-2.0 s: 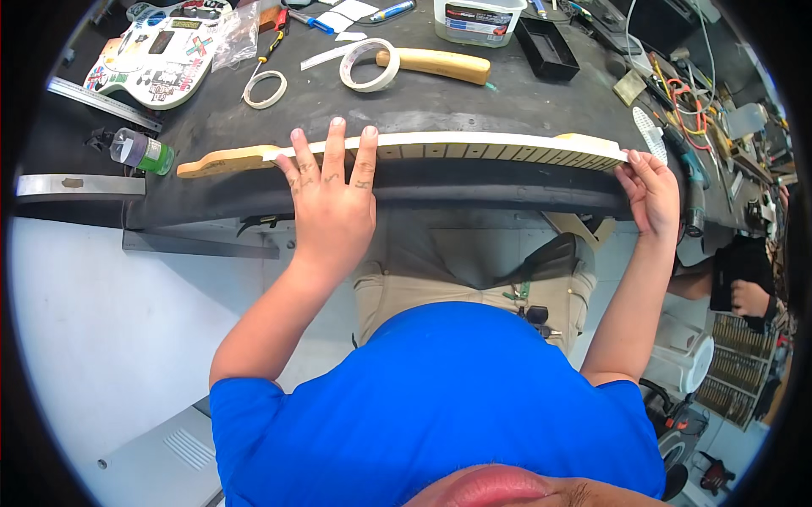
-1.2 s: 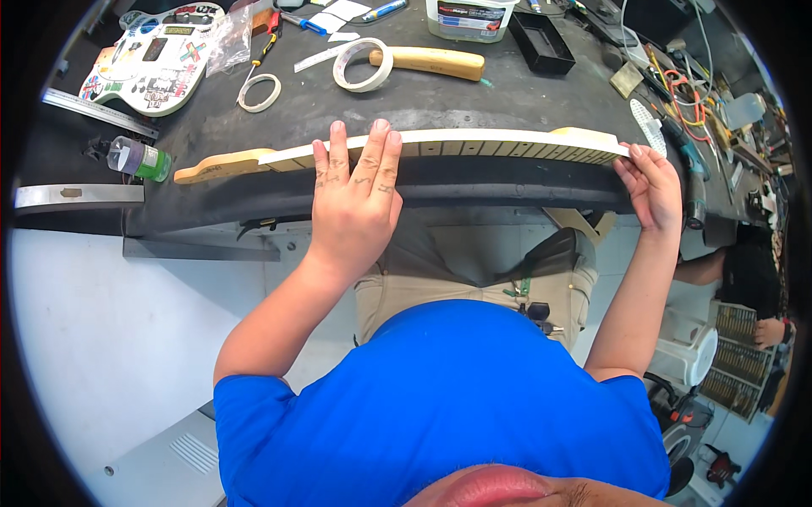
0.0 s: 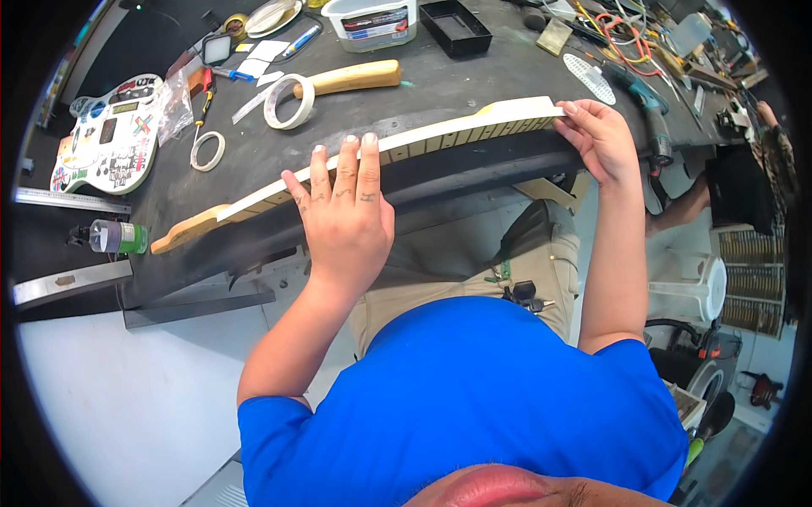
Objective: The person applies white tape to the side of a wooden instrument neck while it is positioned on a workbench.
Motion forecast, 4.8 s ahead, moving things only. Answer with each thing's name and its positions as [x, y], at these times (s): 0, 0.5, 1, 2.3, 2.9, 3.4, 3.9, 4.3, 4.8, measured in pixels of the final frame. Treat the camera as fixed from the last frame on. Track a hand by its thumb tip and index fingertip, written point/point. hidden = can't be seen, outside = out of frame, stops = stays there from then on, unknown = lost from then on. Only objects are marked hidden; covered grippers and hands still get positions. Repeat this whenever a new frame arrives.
wooden guitar neck: [387, 150] [392, 148] [422, 139] [398, 147] [412, 144] [417, 141] [417, 142] [414, 143] [409, 144]
left hand: [368, 197]/[365, 143] [377, 187]/[378, 138] [408, 176]/[413, 129] [473, 164]/[482, 117] [491, 158]/[502, 114] [506, 159]/[519, 114] [528, 153]/[537, 109] [543, 150]/[547, 108] [541, 153]/[549, 113]
right hand: [571, 102]/[564, 105] [564, 100]/[559, 104] [565, 99]/[560, 103] [556, 97]/[551, 102] [551, 96]/[549, 103] [551, 97]/[550, 104] [552, 97]/[549, 104] [553, 97]/[550, 104] [548, 104]/[543, 108]

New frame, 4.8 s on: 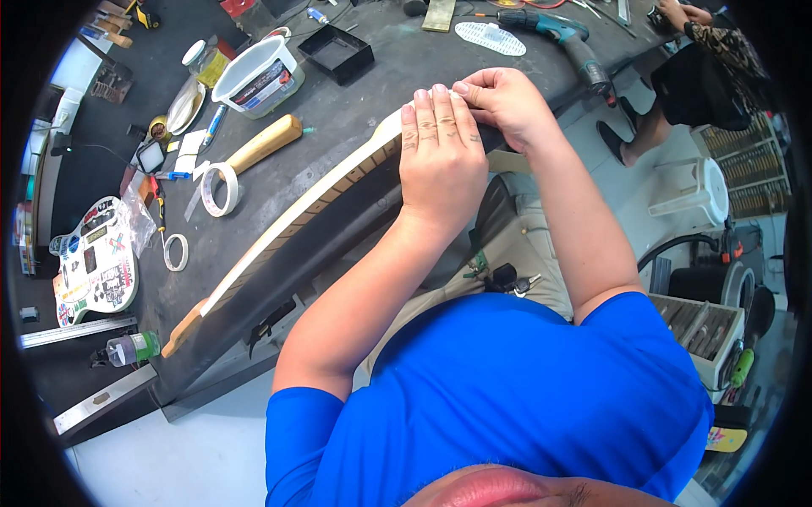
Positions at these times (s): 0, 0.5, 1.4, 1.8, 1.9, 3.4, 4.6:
wooden guitar neck: [332, 185] [324, 189] [294, 217] [288, 224] [282, 229] [278, 219] [292, 203]
left hand: [461, 139]/[451, 96] [461, 132]/[446, 92] [407, 166]/[400, 123] [291, 252]/[254, 238] [273, 270]/[236, 257] [229, 285]/[204, 267] [221, 234]/[209, 202]
right hand: [452, 85]/[451, 90] [472, 121]/[455, 89] [451, 106]/[452, 88] [457, 103]/[457, 86] [463, 101]/[459, 86] [453, 81]/[454, 76] [448, 66]/[455, 61]

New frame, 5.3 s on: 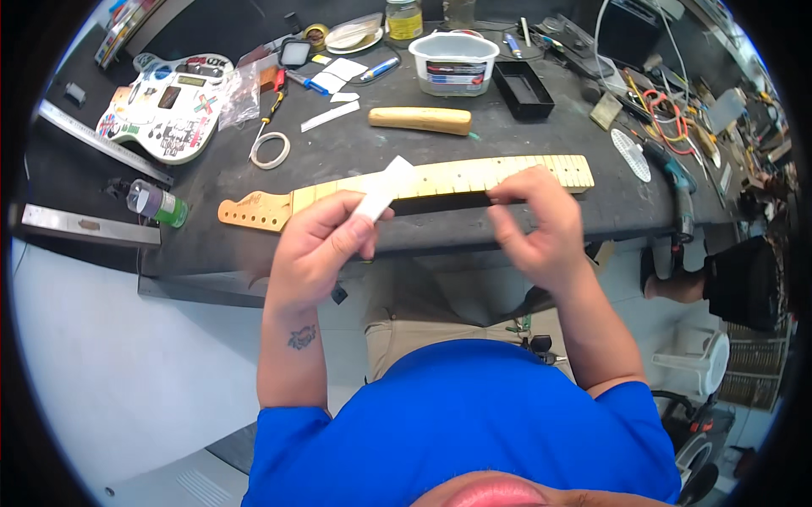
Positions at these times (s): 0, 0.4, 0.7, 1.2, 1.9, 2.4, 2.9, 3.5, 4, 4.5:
wide white tape roll: [383, 190] [307, 145] [355, 156] stops
thin white tape roll: [269, 150] [269, 150] [283, 144] [314, 134] [432, 209] [413, 211] [420, 217] [421, 212] [362, 204] [275, 206]
long white tape strip: hidden hidden hidden hidden hidden hidden hidden [469, 233] [486, 213] [467, 196]
left hand: [366, 220]/[386, 211] [311, 178]/[315, 159] [313, 137]/[324, 115] [313, 156]/[313, 152] [412, 244]/[418, 233] [428, 251]/[428, 248] [432, 255]/[431, 248] [415, 243]/[415, 234] [364, 244]/[353, 235] [289, 234]/[279, 223]
right hand: [498, 210]/[499, 195] [530, 196]/[537, 178] [596, 184]/[603, 175] [577, 184]/[582, 178] [454, 197]/[461, 179] [458, 222]/[460, 211] [463, 226]/[462, 206] [505, 237]/[514, 235] [594, 201]/[599, 201] [602, 197]/[607, 197]

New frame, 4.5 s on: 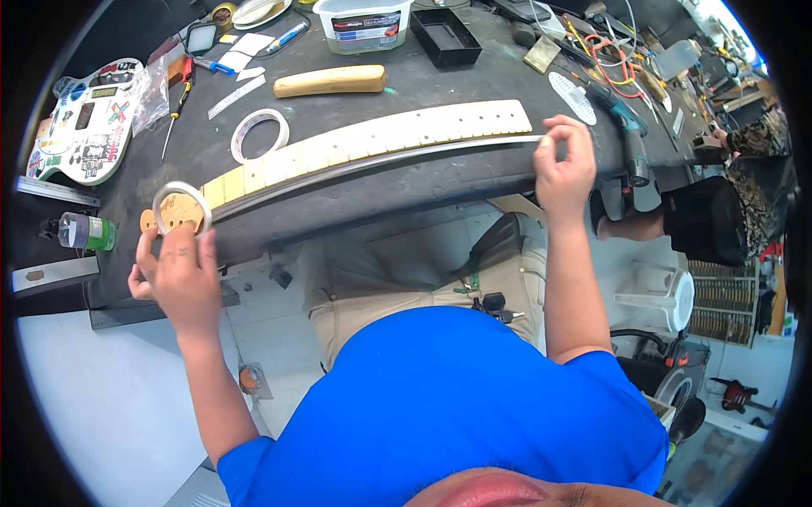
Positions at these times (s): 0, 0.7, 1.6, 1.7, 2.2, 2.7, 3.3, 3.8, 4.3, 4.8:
thin white tape roll: [181, 210] [185, 218] [249, 145] [281, 134] [284, 161] [271, 163] [194, 128] [182, 127] stops
long white tape strip: [381, 156] [355, 164] [304, 216] [330, 211] [334, 237] [339, 262] [345, 257] [436, 189] [368, 176] [358, 158]
left hand: [205, 235]/[193, 225] [206, 223]/[197, 239] [265, 208]/[272, 169] [292, 212]/[297, 162] [322, 218]/[315, 189] [304, 210]/[300, 190] [204, 138]/[198, 126] [380, 254]/[395, 233] [216, 240]/[213, 231] [207, 213]/[202, 211]
right hand: [539, 139]/[545, 138] [544, 136]/[547, 137] [468, 197]/[475, 175] [371, 207]/[373, 163] [342, 182]/[341, 168] [322, 201]/[322, 178] [355, 214]/[363, 202] [510, 141]/[531, 108] [564, 132]/[570, 130] [541, 130]/[546, 131]

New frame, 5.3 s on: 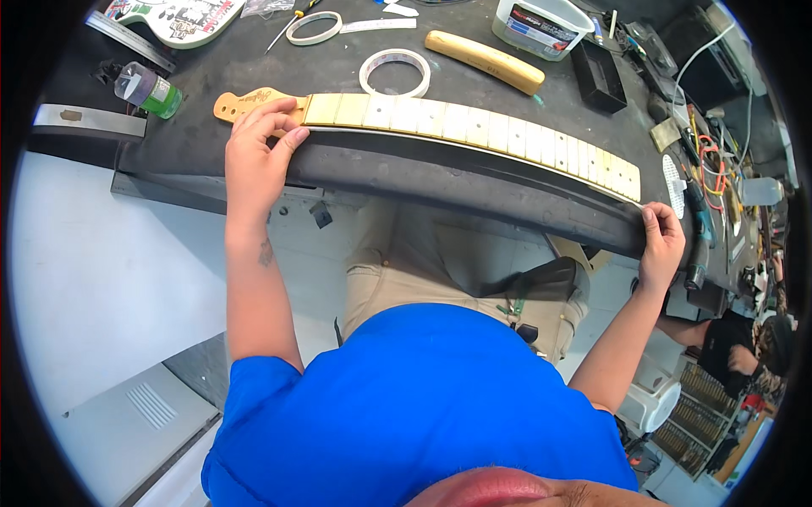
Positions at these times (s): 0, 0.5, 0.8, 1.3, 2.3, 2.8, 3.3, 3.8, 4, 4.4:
long white tape strip: [488, 148] [475, 144] [468, 141] [460, 142] [468, 142] [484, 146] [475, 144] [468, 158] [471, 147] [470, 143]
left hand: [300, 128]/[291, 127] [304, 127]/[298, 123] [304, 124]/[298, 121] [303, 124]/[298, 120] [307, 119]/[310, 114] [284, 131]/[282, 125] [313, 130]/[308, 135] [300, 121]/[292, 128] [309, 120]/[295, 125] [306, 118]/[300, 121]

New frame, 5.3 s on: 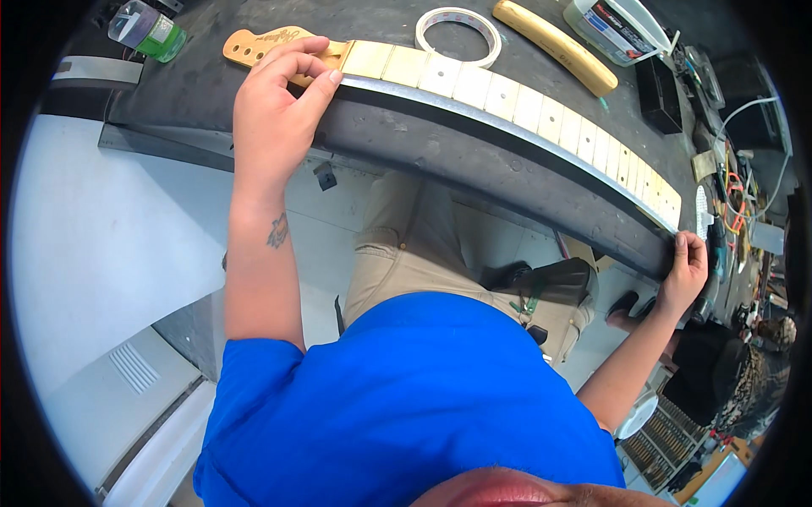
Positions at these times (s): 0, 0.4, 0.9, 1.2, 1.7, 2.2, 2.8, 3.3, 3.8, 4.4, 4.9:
wooden guitar neck: [492, 94] [492, 94] [492, 94] [492, 94] [497, 93] [498, 93] [504, 86] [506, 87] [518, 84] [500, 88] [500, 89]
long white tape strip: [523, 132] [523, 131] [522, 131] [523, 131] [526, 130] [534, 121] [538, 103] [540, 105] [551, 101] [535, 105] [536, 104]
left hand: [333, 71]/[324, 77] [333, 70]/[324, 68] [335, 72]/[328, 72] [336, 71]/[329, 70] [339, 68]/[351, 58] [328, 65]/[351, 53] [330, 45]/[348, 47] [332, 45]/[353, 45] [329, 36]/[358, 35] [331, 53]/[357, 51] [337, 59]/[369, 54]
right hand: [680, 234]/[679, 236] [681, 233]/[679, 236] [681, 233]/[679, 235] [681, 233]/[679, 236] [682, 234]/[680, 236] [699, 224]/[693, 218] [701, 217]/[695, 208] [701, 214]/[695, 204] [702, 210]/[695, 200] stops

